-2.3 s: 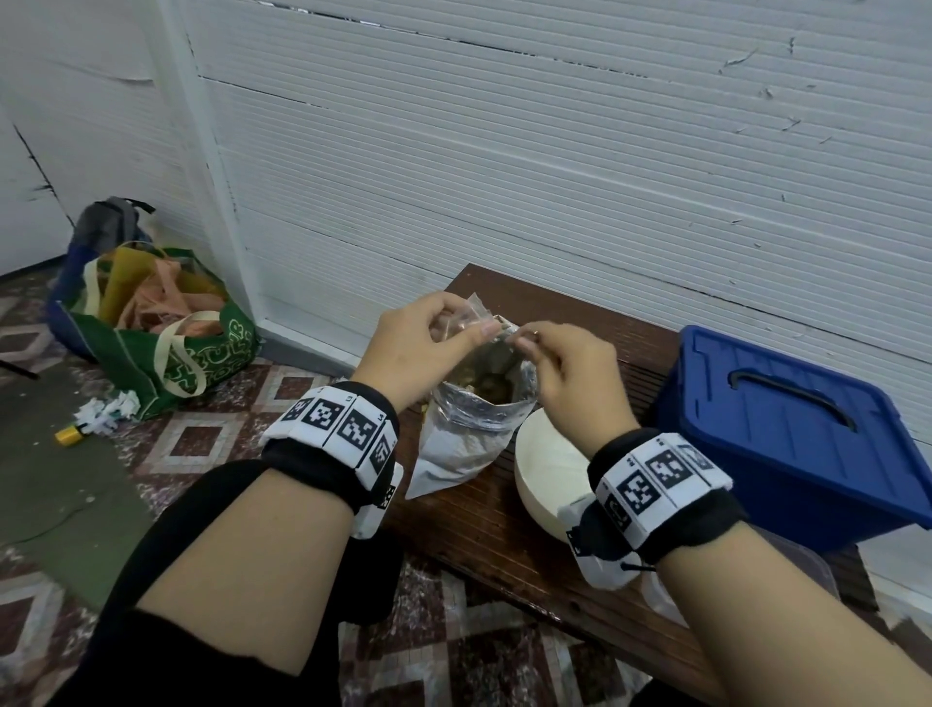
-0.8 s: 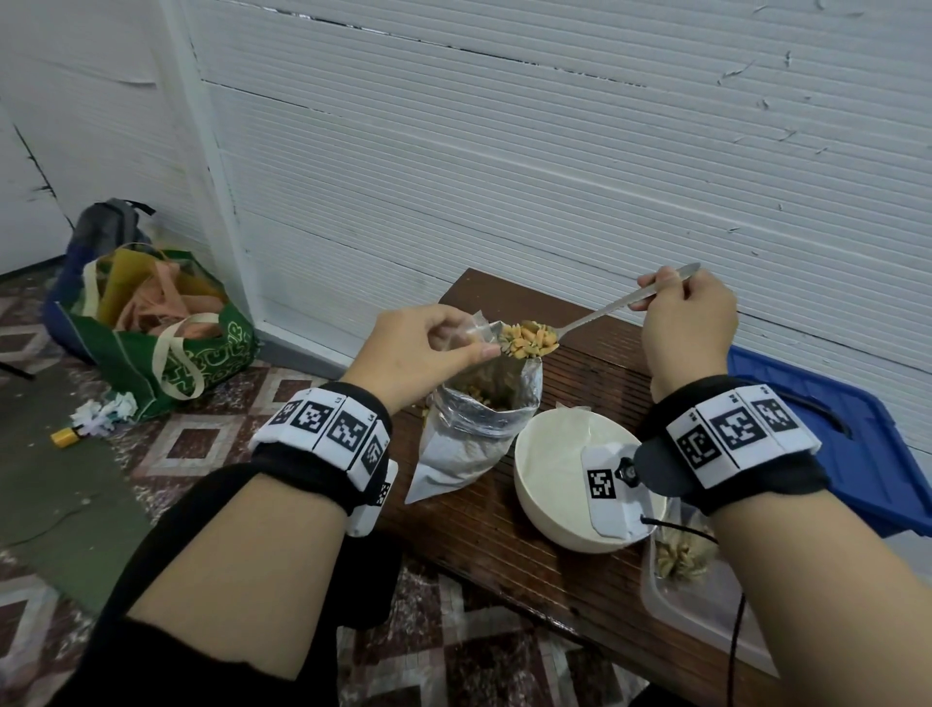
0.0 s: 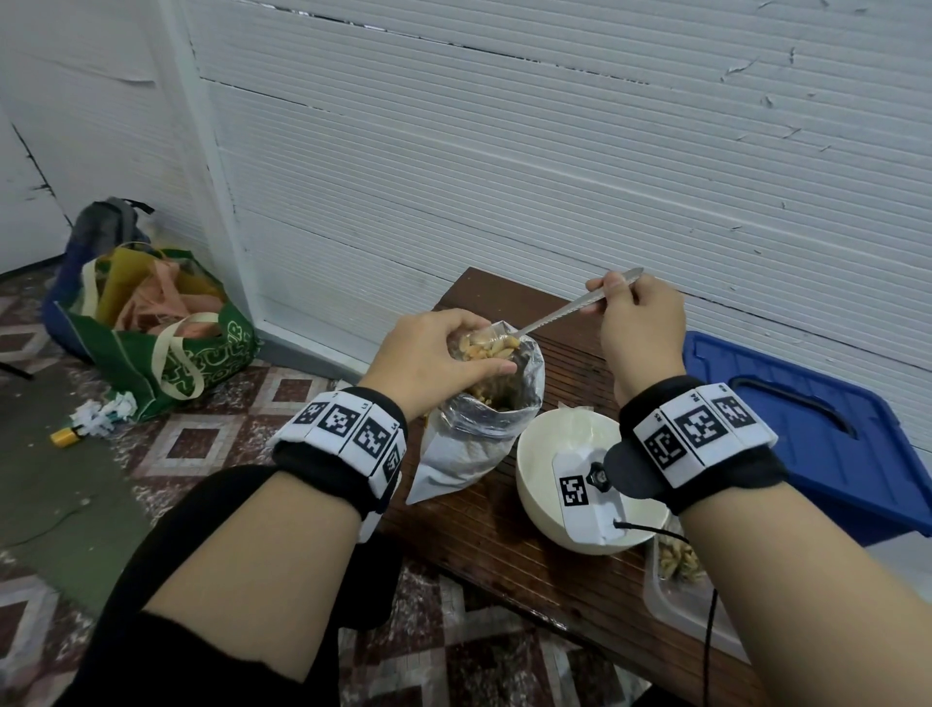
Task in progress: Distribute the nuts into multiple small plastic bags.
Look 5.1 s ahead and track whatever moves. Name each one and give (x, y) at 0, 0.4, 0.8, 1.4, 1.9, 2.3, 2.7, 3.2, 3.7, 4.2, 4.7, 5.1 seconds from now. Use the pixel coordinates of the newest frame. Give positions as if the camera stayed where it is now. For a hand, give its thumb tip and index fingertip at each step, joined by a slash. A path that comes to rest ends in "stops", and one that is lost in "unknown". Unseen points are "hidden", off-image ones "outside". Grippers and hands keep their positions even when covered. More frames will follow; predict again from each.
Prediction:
metal spoon: (556, 313) (568, 297) (570, 288) (550, 341) (531, 356) (541, 351) stops
small clear plastic bag: (481, 348) (477, 338) (470, 332) (464, 319) (474, 312) (546, 322) (677, 370) (782, 505) (733, 564) (738, 565) (738, 564) (769, 586)
small clear plastic bag: hidden hidden hidden hidden hidden hidden hidden hidden hidden hidden (585, 428) (694, 431)
left hand: (518, 371)/(497, 333) (503, 363)/(485, 327) (499, 348)/(481, 317) (490, 331)/(480, 300) (499, 306)/(490, 278) (561, 299)/(558, 265) (698, 355)/(684, 315) (669, 459)/(654, 428) (604, 481)/(605, 445) (576, 441)/(575, 398) (581, 433)/(579, 415) (658, 413)/(653, 388)
right hand: (617, 273)/(587, 285) (629, 255)/(599, 266) (638, 249)/(606, 257) (610, 294)/(586, 308) (556, 322)/(554, 331) (633, 267)/(614, 303) (702, 312)/(697, 351) (809, 452)/(805, 493) (749, 527)/(753, 544) (740, 515)/(744, 543) (761, 507)/(751, 536) (749, 459)/(742, 479)

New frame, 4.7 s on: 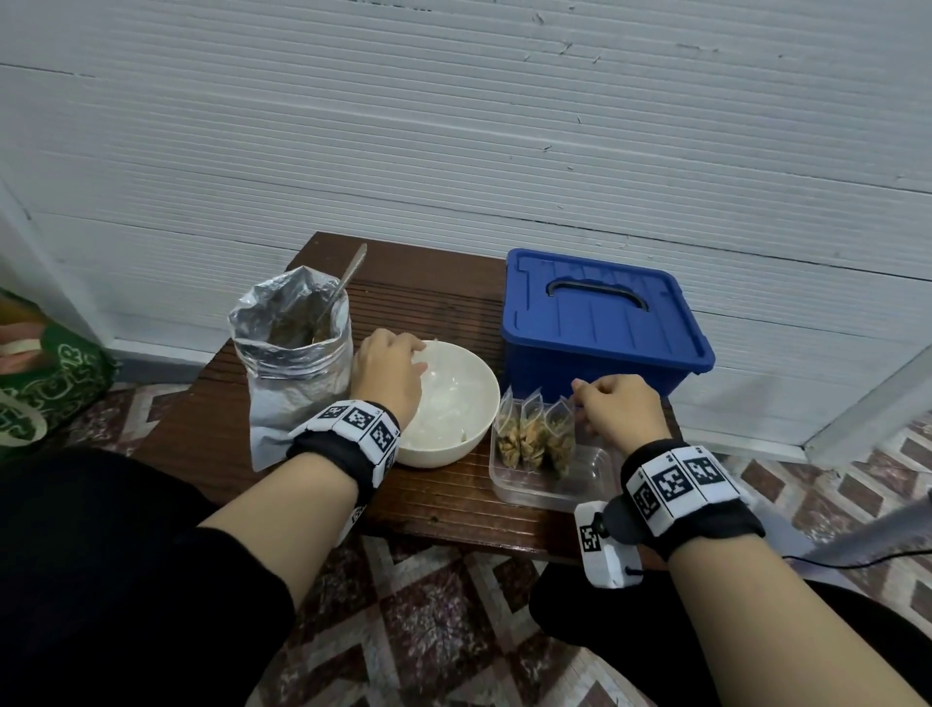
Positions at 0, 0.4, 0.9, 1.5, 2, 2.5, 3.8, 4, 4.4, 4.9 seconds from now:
metal spoon: (342, 283) (342, 283) (342, 283) (342, 283) (342, 283) (342, 283) (342, 283) (342, 283) (324, 294) (320, 303)
small clear plastic bag: (424, 354) (492, 326) (520, 333) (522, 345) (516, 365) (510, 359) (276, 250) (248, 261) (241, 282) (248, 286)
left hand: (419, 359)/(417, 343) (463, 318)/(453, 297) (483, 320)/(481, 313) (511, 343)/(462, 287) (543, 412)/(537, 322) (545, 394)/(535, 323) (317, 272)/(300, 236) (284, 276)/(264, 253) (277, 299)/(255, 283) (284, 301)/(262, 284)
right hand: (574, 382)/(572, 409) (534, 337)/(537, 358) (542, 344)/(536, 372) (549, 345)/(549, 375) (528, 357)/(529, 379) (545, 333)/(530, 369) (385, 270)/(391, 288) (356, 269)/(370, 262) (342, 249)/(328, 264) (327, 273)/(317, 284)

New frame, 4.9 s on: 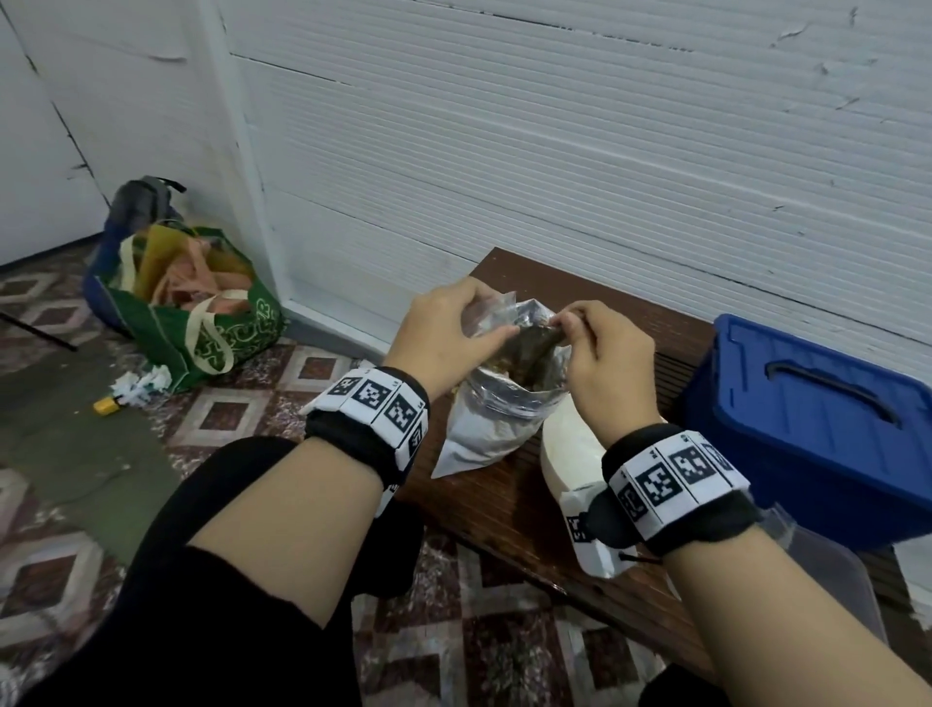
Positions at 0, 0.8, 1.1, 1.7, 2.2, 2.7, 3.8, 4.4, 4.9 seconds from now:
metal spoon: (545, 343) (590, 330) (625, 298) (586, 299) (599, 265) (562, 317) (582, 342) (620, 295) (584, 286)
small clear plastic bag: (489, 313) (480, 301) (494, 318) (505, 323) (501, 298) (494, 299) (486, 296) (500, 316) (506, 314)
left hand: (518, 335)/(501, 314) (514, 327)/(495, 282) (520, 349)/(506, 303) (538, 356)/(523, 307) (530, 322)/(512, 295) (528, 317)/(510, 292) (522, 315)/(505, 290) (530, 348)/(518, 299) (540, 340)/(525, 296)
right hand: (569, 319)/(553, 326) (682, 294)/(650, 295) (721, 261)/(685, 260) (658, 262)/(623, 270) (679, 225)/(648, 231) (608, 278)/(585, 280) (659, 302)/(627, 307) (712, 254)/(674, 260) (658, 246)/(627, 249)

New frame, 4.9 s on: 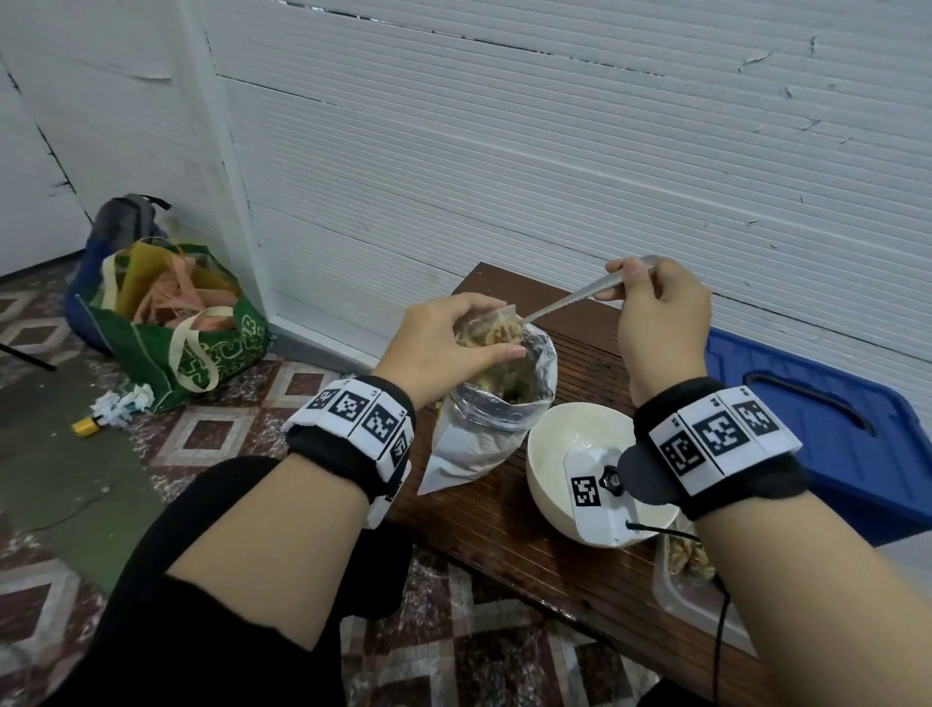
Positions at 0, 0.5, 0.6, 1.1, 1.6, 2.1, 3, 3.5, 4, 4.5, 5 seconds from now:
metal spoon: (565, 302) (567, 281) (569, 279) (584, 315) (515, 365) (550, 364) (606, 305) (561, 289) (579, 248) (577, 316) (545, 358)
small clear plastic bag: (489, 331) (484, 322) (482, 318) (467, 312) (470, 319) (471, 321) (469, 324) (485, 326) (478, 313) (464, 301) (476, 308)
left hand: (523, 356)/(508, 313) (513, 349)/(494, 303) (509, 344)/(490, 305) (496, 329)/(473, 294) (503, 338)/(483, 303) (502, 340)/(483, 303) (497, 349)/(485, 304) (515, 355)/(503, 307) (505, 333)/(480, 300) (491, 306)/(472, 286) (495, 295)/(486, 268)
right hand: (634, 263)/(605, 266) (639, 240)/(609, 247) (642, 238)/(612, 245) (658, 267)/(629, 276) (533, 356)/(518, 355) (590, 328)/(566, 340) (708, 263)/(664, 272) (635, 245)/(602, 252) (655, 194)/(625, 202) (648, 265)/(623, 280) (568, 329)/(563, 342)

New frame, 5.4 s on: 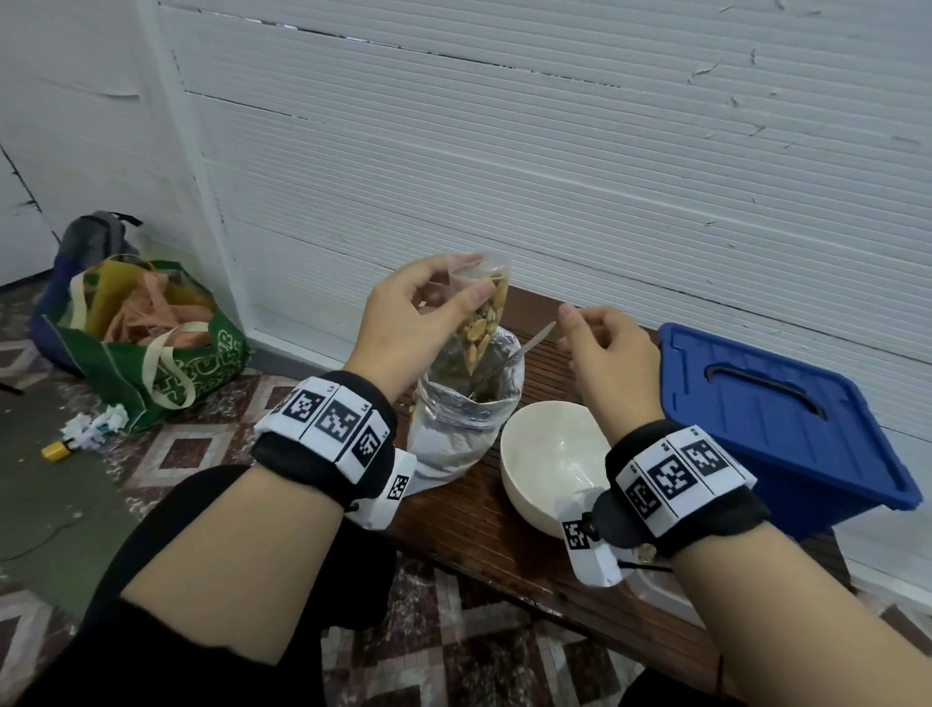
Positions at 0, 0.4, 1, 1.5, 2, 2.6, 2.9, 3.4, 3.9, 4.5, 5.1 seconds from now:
small clear plastic bag: (479, 312) (602, 343) (767, 487) (746, 555) stops
small clear plastic bag: hidden hidden hidden hidden hidden (579, 482) (601, 459) (718, 451) (729, 458) (708, 466) (712, 470)
left hand: (487, 291)/(481, 259) (614, 318)/(608, 286) (642, 442)/(639, 427) (599, 459)/(592, 445) (612, 508)/(597, 456) (601, 488)/(596, 485) (619, 442)/(616, 442) (737, 439)/(722, 412) (771, 505)/(755, 426) (740, 506)/(725, 449) (740, 520)/(721, 456)
right hand: (564, 303)/(560, 321) (645, 279)/(629, 316) (801, 459)/(794, 488) (755, 524)/(760, 549) (762, 496)/(764, 522) (764, 498)/(762, 516) (775, 474)/(768, 478) (734, 456)/(721, 464) (729, 459)/(717, 477) (735, 457)/(738, 485) (780, 430)/(734, 461)

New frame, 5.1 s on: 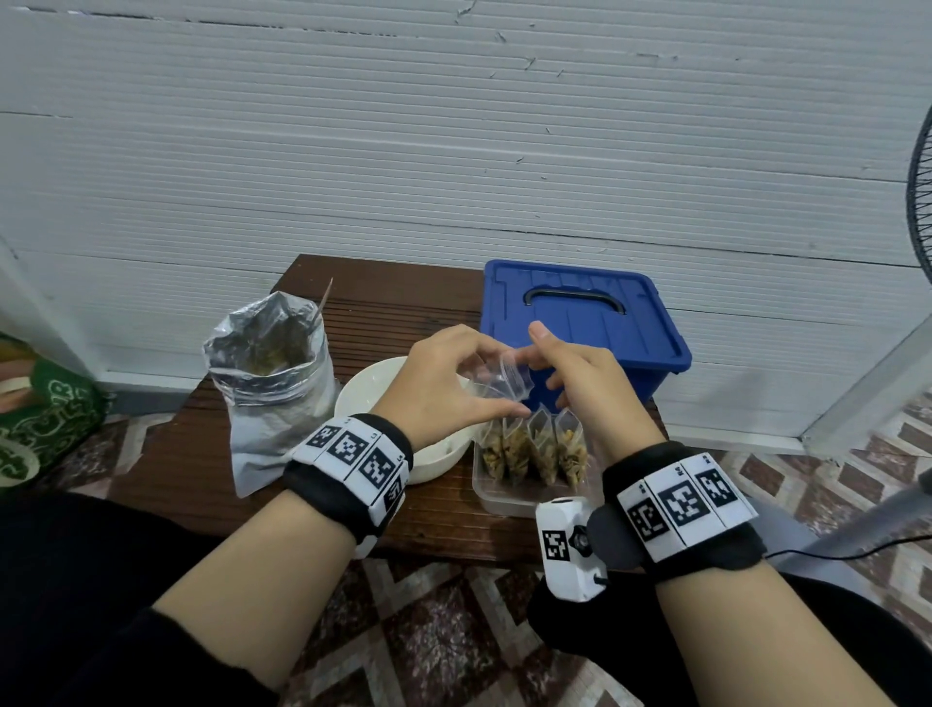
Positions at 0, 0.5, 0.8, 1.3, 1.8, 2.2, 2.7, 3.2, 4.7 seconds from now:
metal spoon: (320, 303) (320, 303) (320, 303) (320, 303) (295, 324) (293, 330) (324, 326) (354, 282) (296, 281)
small clear plastic bag: (497, 378) (488, 369) (452, 336) (264, 269) (234, 306) (241, 316) (233, 311) (221, 324) (247, 323)
left hand: (530, 415)/(512, 364) (515, 398)/(503, 353) (477, 370)/(463, 315) (305, 288)/(279, 236) (271, 331)/(258, 281) (276, 335)/(263, 289) (270, 330)/(254, 277) (252, 349)/(240, 307) (285, 344)/(274, 309)
right hand: (534, 325)/(504, 363) (562, 314)/(517, 363) (537, 299)/(496, 340) (358, 284)/(355, 298) (322, 276)/(313, 291) (301, 305)/(296, 320) (361, 273)/(343, 292) (412, 223)/(385, 237) (344, 232)/(314, 248)

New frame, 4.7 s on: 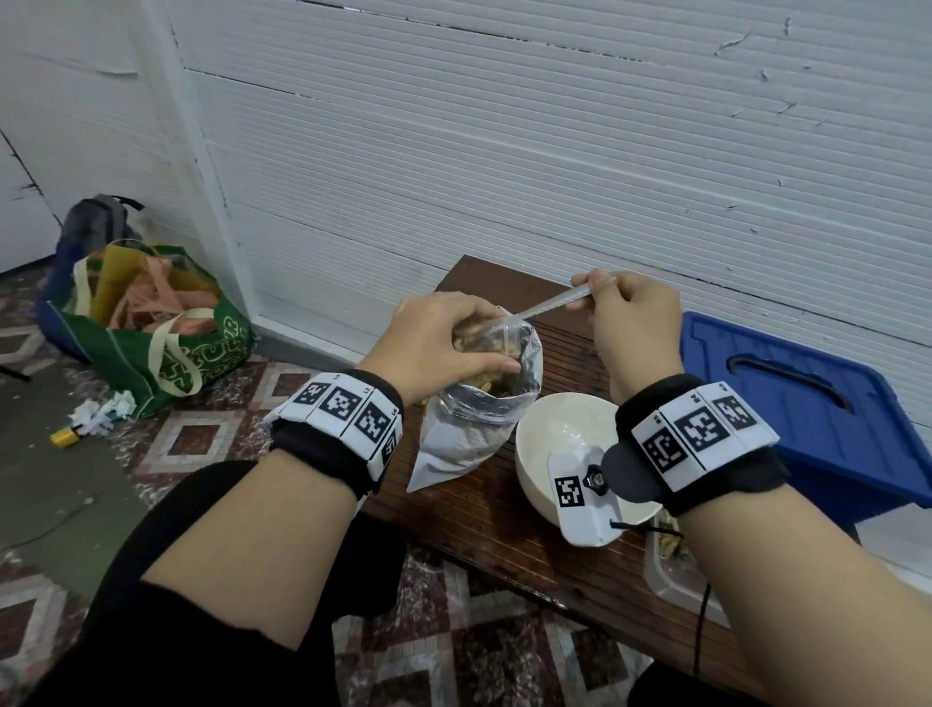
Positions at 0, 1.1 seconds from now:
metal spoon: (536, 309) (578, 301)
small clear plastic bag: (485, 340) (463, 302)
left hand: (522, 372)/(506, 330) (489, 317)/(471, 295)
right hand: (599, 271)/(569, 282) (675, 254)/(641, 260)

